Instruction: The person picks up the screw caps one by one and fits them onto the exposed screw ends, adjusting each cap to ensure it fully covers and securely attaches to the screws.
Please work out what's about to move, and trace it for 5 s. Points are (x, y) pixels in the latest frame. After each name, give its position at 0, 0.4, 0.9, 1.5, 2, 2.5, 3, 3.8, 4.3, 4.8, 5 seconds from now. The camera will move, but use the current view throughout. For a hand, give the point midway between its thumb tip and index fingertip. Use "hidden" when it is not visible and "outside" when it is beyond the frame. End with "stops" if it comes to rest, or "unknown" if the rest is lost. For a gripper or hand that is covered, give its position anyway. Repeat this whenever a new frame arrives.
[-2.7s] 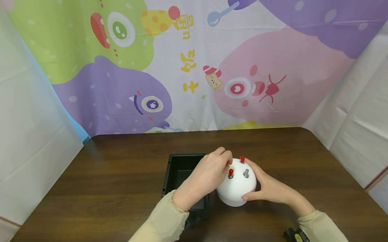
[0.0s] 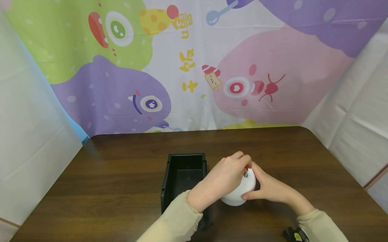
left hand: (242, 165) (242, 166) (243, 167) (244, 168) (245, 171) (245, 173) (246, 176) (247, 175) (244, 168) (233, 165) (225, 164)

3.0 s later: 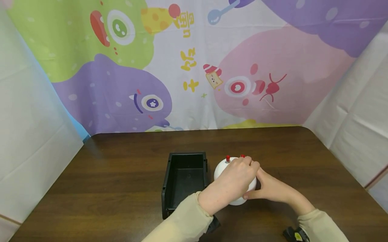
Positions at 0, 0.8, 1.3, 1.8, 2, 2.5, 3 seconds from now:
left hand: (247, 176) (248, 175) (245, 167) (234, 164) (226, 164) (208, 158) (187, 156)

